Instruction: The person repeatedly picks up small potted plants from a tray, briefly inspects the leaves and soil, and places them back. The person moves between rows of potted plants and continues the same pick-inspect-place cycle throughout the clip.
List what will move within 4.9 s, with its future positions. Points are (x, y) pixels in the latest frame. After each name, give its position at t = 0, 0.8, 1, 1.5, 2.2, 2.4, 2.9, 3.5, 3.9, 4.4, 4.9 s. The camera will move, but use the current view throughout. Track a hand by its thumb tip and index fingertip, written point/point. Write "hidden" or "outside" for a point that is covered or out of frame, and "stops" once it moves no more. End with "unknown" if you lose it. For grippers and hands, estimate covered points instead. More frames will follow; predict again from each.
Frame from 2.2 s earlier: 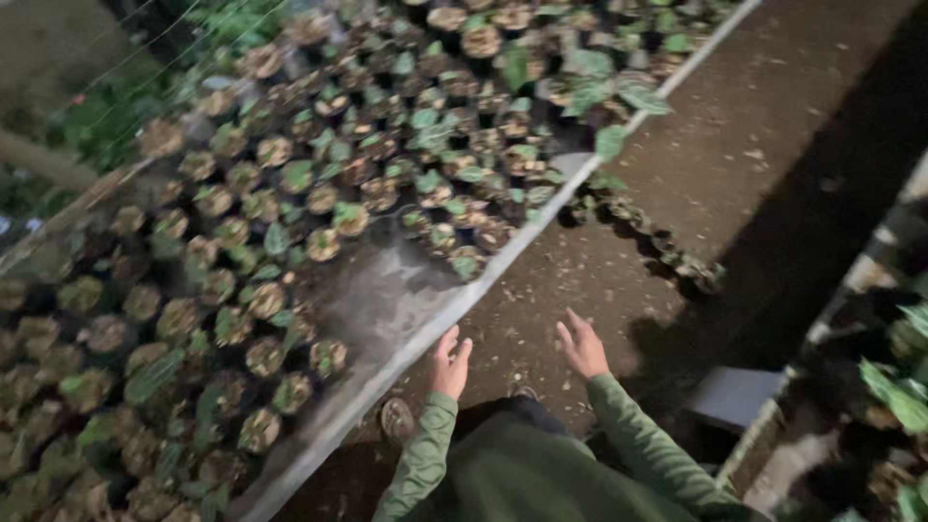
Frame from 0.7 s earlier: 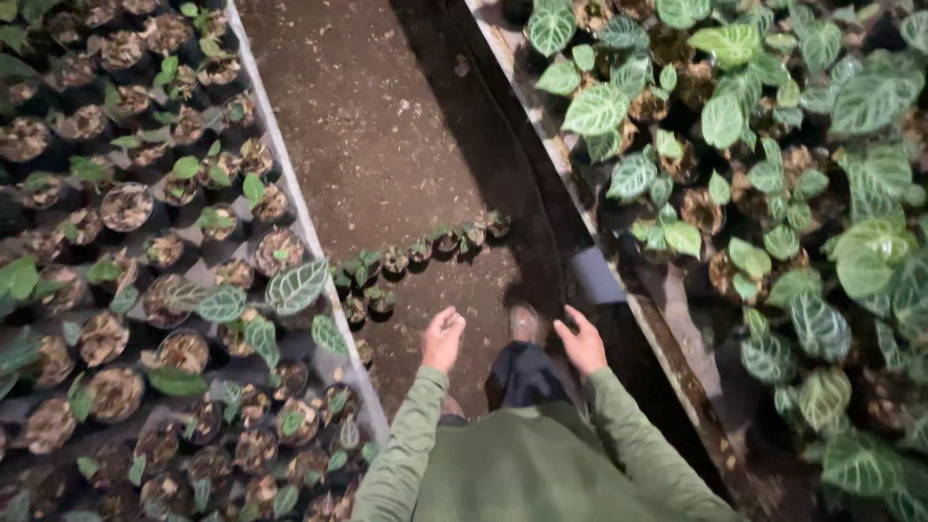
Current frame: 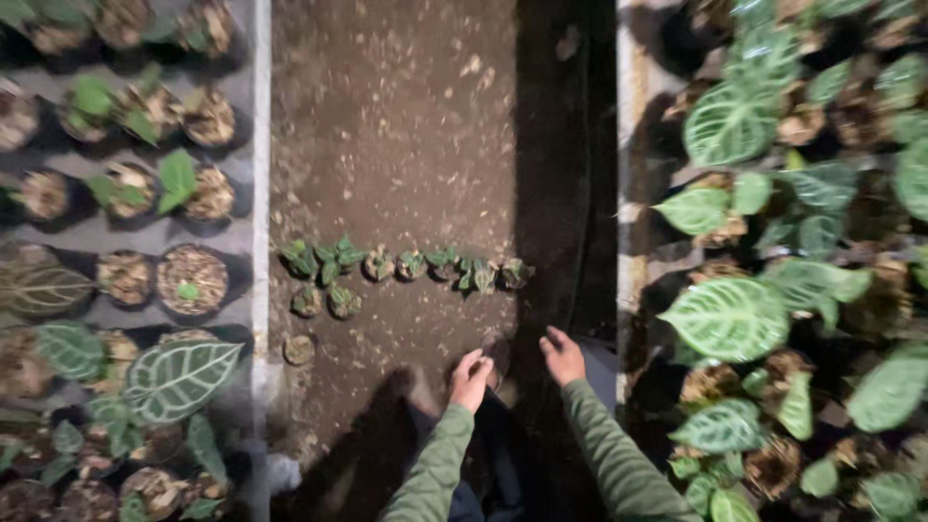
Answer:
small black pot with a single veined green leaf: (515, 274) (515, 274) (515, 274) (529, 281) (466, 288) (450, 278) (376, 350) outside outside outside outside
left hand: (490, 357)/(482, 345) (525, 286)/(518, 282) (542, 280)/(530, 270) (519, 276)/(508, 266) (448, 291)/(435, 278) (430, 289)/(410, 271) (323, 478)/(309, 441) outside outside outside outside
right hand: (539, 334)/(547, 321) (562, 242)/(566, 247) (569, 234)/(565, 241) (544, 239)/(536, 249) (499, 251)/(488, 247) (490, 263)/(474, 254) (407, 446)/(383, 430) outside outside outside outside

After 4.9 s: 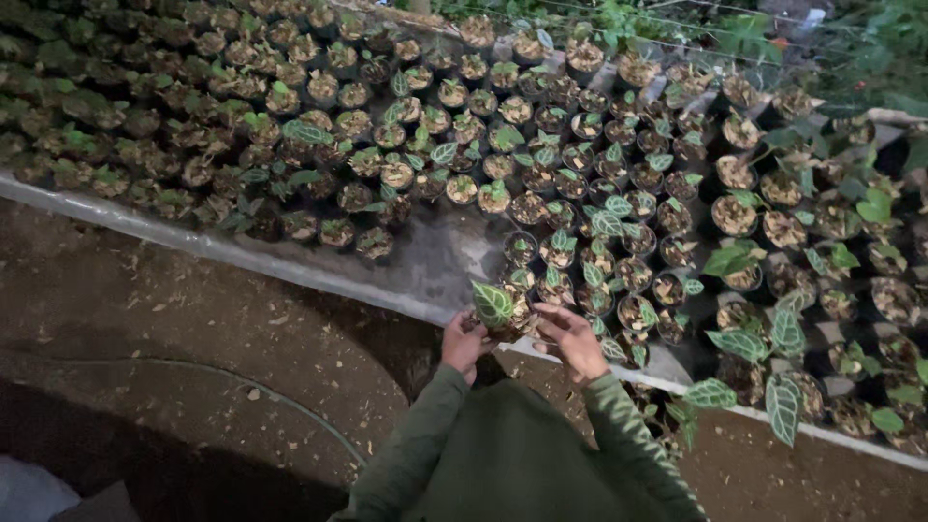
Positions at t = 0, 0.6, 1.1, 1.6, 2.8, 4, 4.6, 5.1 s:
small black pot with a single veined green leaf: (503, 309) (454, 254) (445, 239) (453, 235) (441, 233) (441, 233) (441, 233) hidden
left hand: (484, 327)/(483, 312) (443, 262)/(436, 257) (437, 241)/(429, 238) (448, 240)/(439, 232) (444, 236)/(440, 237) (512, 318)/(515, 319) outside outside
right hand: (540, 323)/(534, 307) (515, 248)/(512, 243) (487, 237)/(485, 236) (495, 247)/(495, 247) (492, 248)/(492, 250) (527, 370)/(532, 362) outside outside

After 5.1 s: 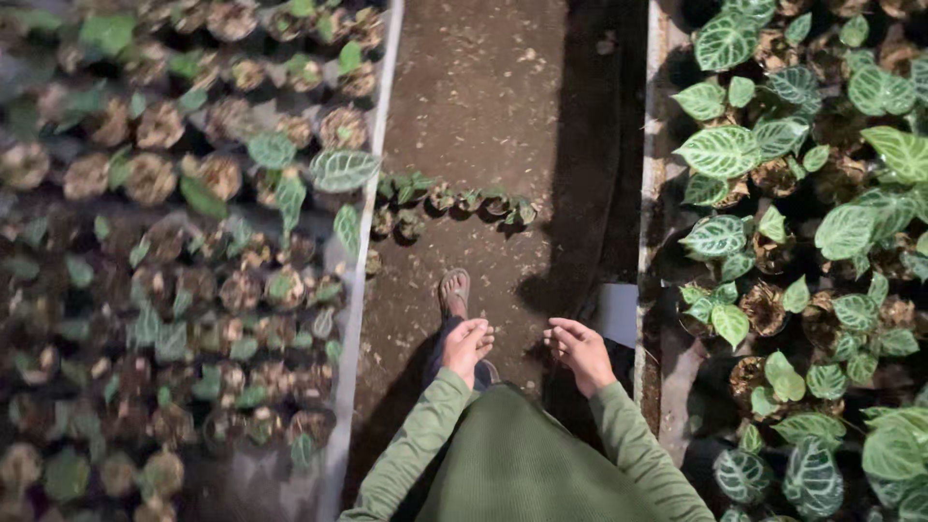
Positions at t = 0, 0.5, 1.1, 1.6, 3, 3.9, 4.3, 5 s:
small black pot with three veined leaves: (518, 213) (518, 213) (518, 213) (556, 228) (542, 150) (546, 91) (559, 71) (559, 69)
left hand: (482, 326)/(485, 323) (493, 237)/(497, 236) (517, 241)/(517, 241) (535, 244)/(535, 245) (510, 149)/(508, 143) (537, 106)/(524, 86) (556, 85)/(546, 66) (561, 77)/(552, 68)
right hand: (559, 331)/(552, 323) (572, 236)/(567, 234) (562, 226)/(560, 223) (564, 231)/(568, 228) (560, 140)/(551, 136) (595, 79)/(594, 46) (638, 35)/(638, 14) (660, 13)/outside

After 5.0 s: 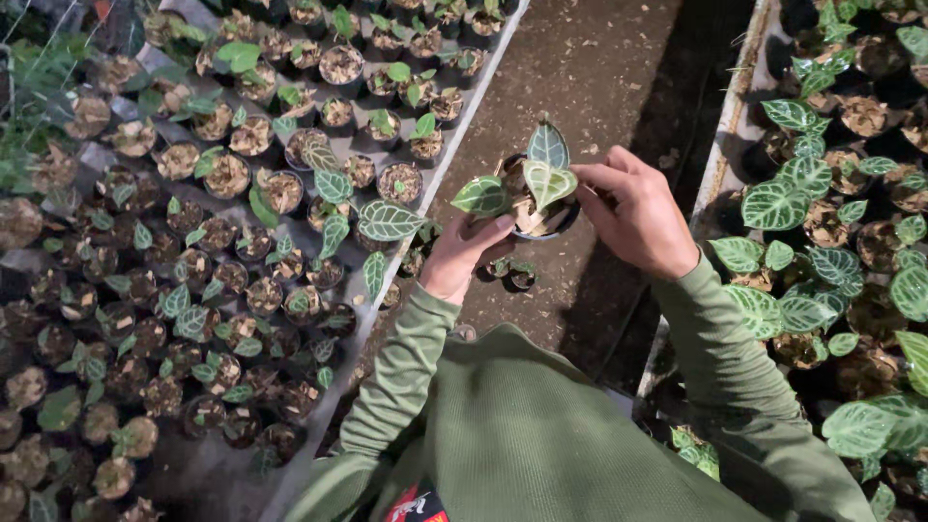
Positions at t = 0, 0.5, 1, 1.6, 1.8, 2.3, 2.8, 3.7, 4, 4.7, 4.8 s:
small black pot with three veined leaves: (536, 197) (542, 202) (544, 205) (539, 206) (543, 207) (548, 210) (549, 214) (550, 211) (546, 208) (542, 190) (544, 187)
right hand: (580, 195)/(572, 172) (572, 208)/(573, 193) (588, 197)/(581, 173) (591, 207)/(576, 192) (581, 218)/(577, 188) (590, 217)/(581, 205) (599, 233)/(568, 220) (609, 202)/(618, 191) (585, 228)/(582, 202) (557, 252)/(595, 178) (544, 263)/(584, 174)

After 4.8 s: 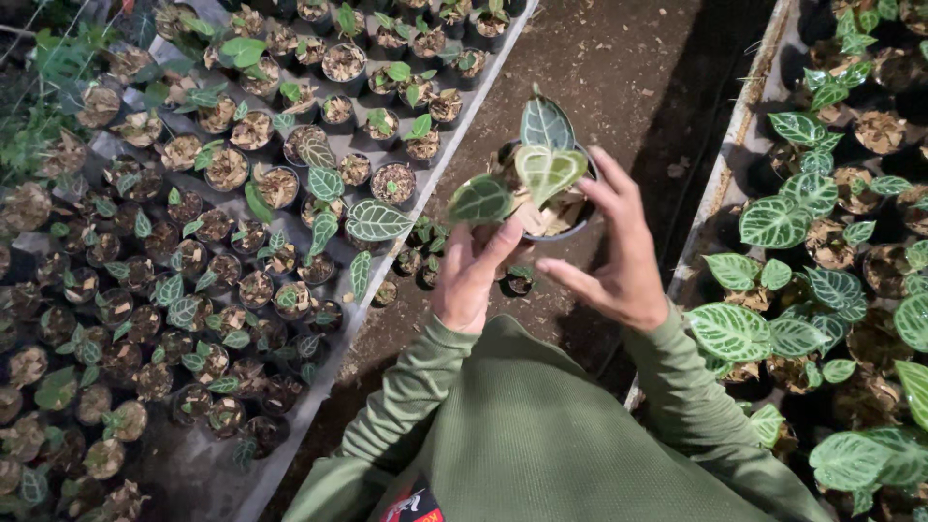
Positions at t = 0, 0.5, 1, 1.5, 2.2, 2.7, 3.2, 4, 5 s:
small black pot with three veined leaves: (547, 191) (584, 180) (586, 203) (603, 205) (624, 208) (639, 205) (617, 195) (578, 190) (290, 339)
left hand: (509, 229)/(510, 202) (538, 256)/(493, 164) (573, 213)/(573, 191) (563, 249)/(568, 174) (571, 272)/(593, 198) (596, 275)/(585, 182) (575, 253)/(576, 167) (542, 256)/(524, 181) (245, 401)/(259, 384)
right hand: (541, 268)/(585, 180) (574, 243)/(631, 127) (594, 257)/(616, 136) (605, 264)/(655, 148) (620, 269)/(686, 142) (633, 265)/(706, 137) (616, 252)/(677, 129) (587, 247)/(617, 121) (316, 387)/(276, 270)

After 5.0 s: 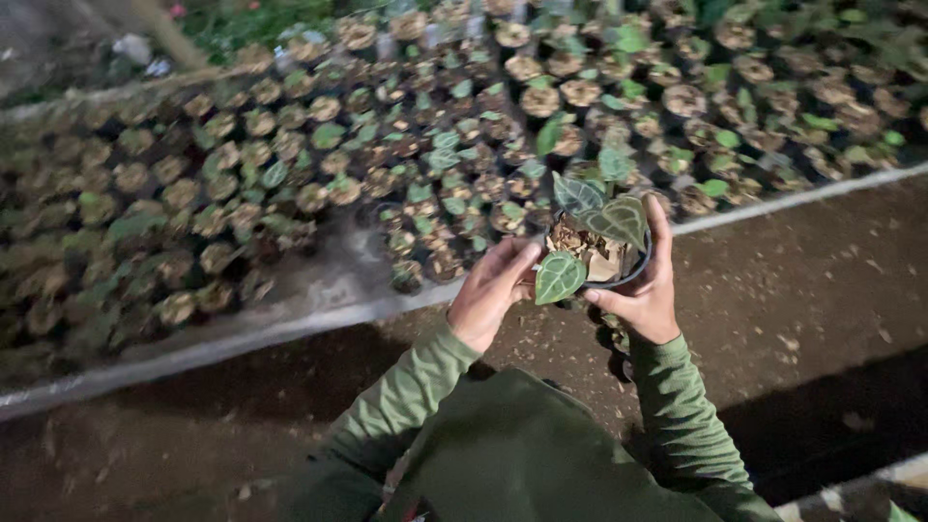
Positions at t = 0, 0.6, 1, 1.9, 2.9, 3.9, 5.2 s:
small black pot with three veined leaves: (597, 246) (433, 257) (385, 261) (360, 245) (375, 260) (397, 248) (397, 248)
left hand: (528, 252)/(541, 251) (361, 278)/(369, 271) (332, 283)/(342, 279) (332, 251)/(334, 254) (347, 238)/(348, 242) (360, 255)/(361, 260) (626, 409)/(627, 411)
right hand: (585, 294)/(649, 195) (413, 300)/(418, 206) (381, 277)/(344, 201) (392, 197)/(393, 142) (430, 263)/(444, 227) (410, 261)/(422, 227) (673, 473)/(695, 466)

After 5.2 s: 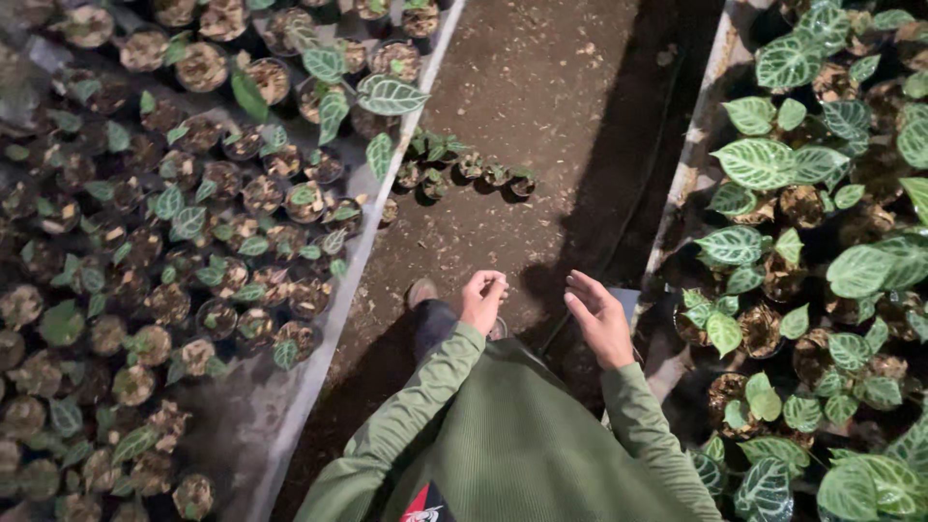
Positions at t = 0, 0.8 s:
left hand: (501, 281)/(503, 280) (515, 201)/(516, 202)
right hand: (569, 298)/(574, 273) (568, 193)/(568, 190)

